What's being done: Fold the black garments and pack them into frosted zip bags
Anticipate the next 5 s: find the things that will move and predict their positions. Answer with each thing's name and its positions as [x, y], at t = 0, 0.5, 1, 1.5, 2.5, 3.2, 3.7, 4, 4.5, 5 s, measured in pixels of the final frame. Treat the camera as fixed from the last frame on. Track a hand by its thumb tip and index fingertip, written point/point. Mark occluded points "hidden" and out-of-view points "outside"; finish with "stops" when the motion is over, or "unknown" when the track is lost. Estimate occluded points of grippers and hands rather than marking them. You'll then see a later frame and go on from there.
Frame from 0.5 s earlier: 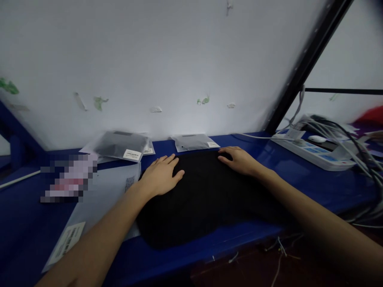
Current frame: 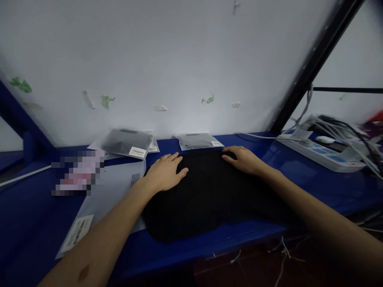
left hand: [187, 170]/[183, 158] [187, 169]/[182, 158] [184, 161]/[181, 157] [175, 148]/[175, 148] [181, 166]/[181, 162] [190, 173]/[186, 166] [189, 174]/[185, 167] [189, 174]/[186, 167] [189, 175]/[185, 167] [188, 173]/[185, 163]
right hand: [224, 157]/[221, 153] [223, 157]/[221, 153] [226, 149]/[222, 147] [228, 144]/[227, 144] [233, 160]/[227, 158] [232, 157]/[228, 158] [233, 157]/[230, 160] [233, 157]/[231, 160] [233, 157]/[231, 159] [233, 154]/[230, 155]

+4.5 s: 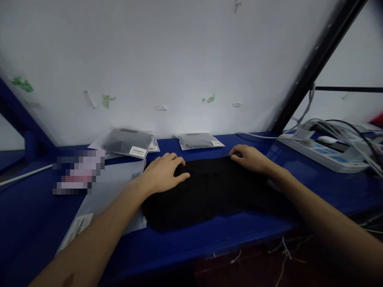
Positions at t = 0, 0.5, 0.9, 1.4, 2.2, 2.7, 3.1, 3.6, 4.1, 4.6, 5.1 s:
black garment: [211, 189] [210, 190] [207, 190] [204, 173] [198, 172] [196, 169] [197, 170] [198, 170] [199, 171] [203, 171] [209, 178]
left hand: [189, 174]/[185, 167] [188, 173]/[185, 163] [159, 234]/[164, 225] [152, 163]/[152, 166] [165, 171]/[168, 166] [185, 188]/[188, 172] [184, 189]/[188, 173] [183, 189]/[188, 174] [178, 188]/[186, 176] [194, 197]/[202, 184] [211, 208]/[207, 197]
right hand: [233, 157]/[231, 159] [234, 154]/[230, 154] [275, 222]/[266, 212] [253, 153]/[252, 153] [230, 160]/[227, 161] [230, 161]/[226, 158] [232, 162]/[229, 158] [233, 162]/[230, 158] [236, 155]/[235, 153] [233, 160]/[233, 160] [244, 171]/[247, 174]

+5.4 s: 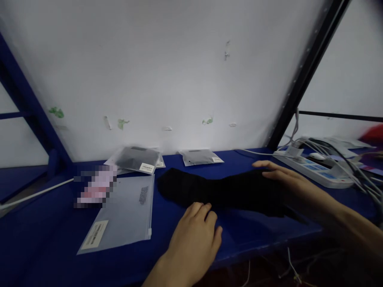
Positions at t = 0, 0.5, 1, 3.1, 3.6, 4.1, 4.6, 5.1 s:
black garment: [221, 192] [188, 193] [212, 199] [197, 208] [189, 206] [187, 199] [179, 191] [177, 187]
frosted zip bag: [123, 212] [123, 212] [123, 212] hidden [182, 170] [175, 173] stops
left hand: [220, 228]/[219, 220] [220, 228]/[223, 229] [224, 238]/[223, 242] unknown
right hand: [259, 173]/[252, 168] [181, 171]/[177, 166] [198, 183]/[193, 171] [190, 196]/[188, 196] [181, 191]/[177, 188] [184, 183]/[183, 186] [181, 201]/[175, 197] [185, 183]/[184, 190]

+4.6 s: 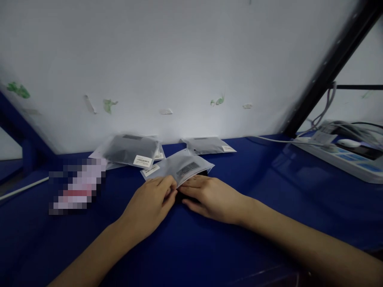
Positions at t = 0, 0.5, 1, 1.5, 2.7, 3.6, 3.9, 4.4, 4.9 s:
black garment: [183, 190] [180, 187] [181, 181] [187, 180] hidden [168, 231] [135, 143] [128, 139] [129, 140]
frosted zip bag: [178, 168] [178, 169] [179, 170] [186, 175] [185, 176] [166, 234] [136, 143] [129, 139] [130, 140]
left hand: [173, 191]/[174, 194] [163, 186]/[170, 183] [164, 186]/[160, 179] [174, 200]/[181, 182] [168, 188]/[172, 193] [193, 179]/[186, 179] [119, 129]/[112, 134] [115, 137]/[110, 138] unknown
right hand: [185, 203]/[177, 197] [191, 183]/[189, 190] [203, 174]/[195, 171] [212, 165]/[206, 165] [215, 160]/[212, 160] [210, 159]/[208, 161] [208, 158]/[205, 160] stops

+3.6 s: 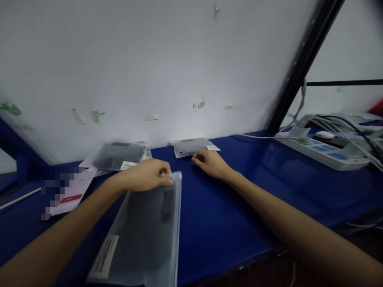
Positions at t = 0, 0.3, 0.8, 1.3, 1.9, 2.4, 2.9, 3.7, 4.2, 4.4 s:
black garment: [145, 227] [122, 150] [116, 147] stops
frosted zip bag: [144, 230] [123, 150] [118, 147] stops
frosted zip bag: [194, 147] [194, 147] [194, 147] [194, 147] [194, 147] [194, 147] [176, 167] [194, 202] [184, 195] [175, 190]
black garment: hidden hidden hidden hidden [190, 145] [193, 147] [175, 168] [196, 204] [187, 197] [177, 192]
left hand: [173, 180]/[169, 180] [108, 138]/[101, 143] [106, 146]/[101, 147] unknown
right hand: [194, 160]/[193, 162] [192, 160]/[190, 162] [192, 161]/[189, 163] [192, 162]/[190, 164] [198, 154]/[197, 157] [216, 152]/[214, 145] [180, 189]/[182, 189] [191, 158]/[196, 165] [190, 168]/[197, 175] [187, 174]/[195, 180]

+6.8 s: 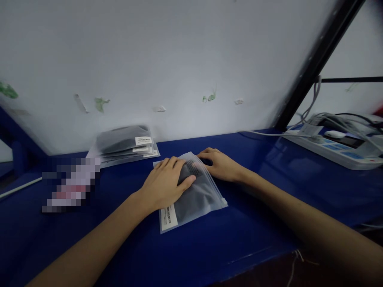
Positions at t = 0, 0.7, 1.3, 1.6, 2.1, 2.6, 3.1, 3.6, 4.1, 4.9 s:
frosted zip bag: [189, 191] [188, 186] [171, 194] [158, 195] [158, 193] [132, 204] stops
black garment: [193, 191] [206, 163] [202, 155] [194, 164] [195, 160] [202, 157] [198, 160] [197, 159] [194, 159] [198, 162]
left hand: [193, 176]/[187, 164] [189, 173]/[182, 159] [184, 171]/[182, 171] [180, 167]/[175, 167] [189, 178]/[188, 176] [185, 173]/[182, 172] [171, 164]/[168, 165] [170, 164]/[166, 171] [169, 164]/[165, 169] [164, 161]/[163, 156]
right hand: [197, 165]/[191, 162] [211, 152]/[214, 154] [198, 158]/[205, 160] [192, 162]/[204, 168] [198, 165]/[200, 162] [216, 143]/[218, 145] [228, 144]/[227, 144] [225, 150]/[225, 150] [223, 150]/[224, 152] [233, 148]/[229, 145]

